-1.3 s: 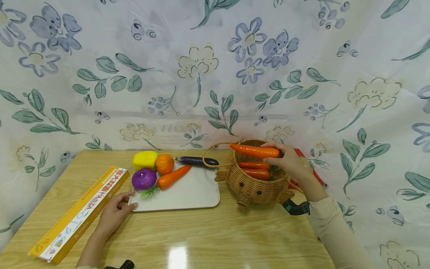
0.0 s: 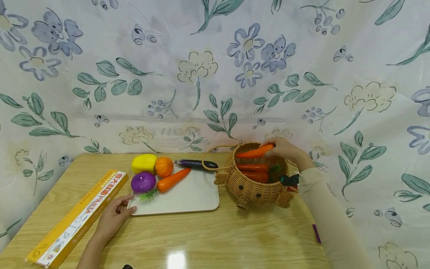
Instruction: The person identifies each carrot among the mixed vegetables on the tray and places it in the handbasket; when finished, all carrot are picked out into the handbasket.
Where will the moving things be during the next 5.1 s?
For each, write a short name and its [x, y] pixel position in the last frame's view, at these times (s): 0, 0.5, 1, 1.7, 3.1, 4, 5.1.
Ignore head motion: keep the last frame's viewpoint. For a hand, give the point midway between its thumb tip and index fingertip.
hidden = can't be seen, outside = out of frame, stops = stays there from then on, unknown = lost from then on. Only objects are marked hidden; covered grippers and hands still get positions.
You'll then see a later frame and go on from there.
orange toy carrot: [257, 152] [255, 155] [253, 157] [252, 160] stops
right hand: [257, 152] [255, 154] [252, 156] [251, 161] [250, 160] [234, 154] [174, 188]

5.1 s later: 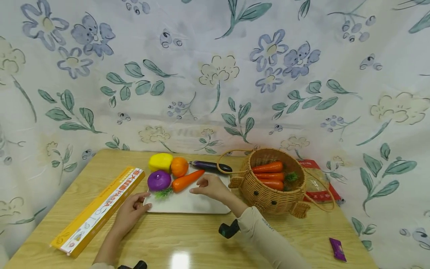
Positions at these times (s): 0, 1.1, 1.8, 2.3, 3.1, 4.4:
orange toy carrot with green leaves: [186, 180] [189, 178] [199, 181] [204, 185] [210, 190] [247, 174]
right hand: [190, 189] [181, 180] [191, 189] [200, 192] [208, 195] [250, 177]

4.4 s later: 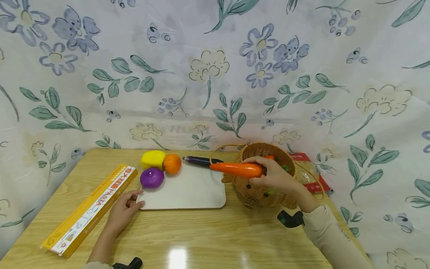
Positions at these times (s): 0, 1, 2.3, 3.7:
orange toy carrot with green leaves: [239, 170] [269, 152] [259, 159] [261, 169]
right hand: [242, 172] [272, 155] [258, 159] [262, 169]

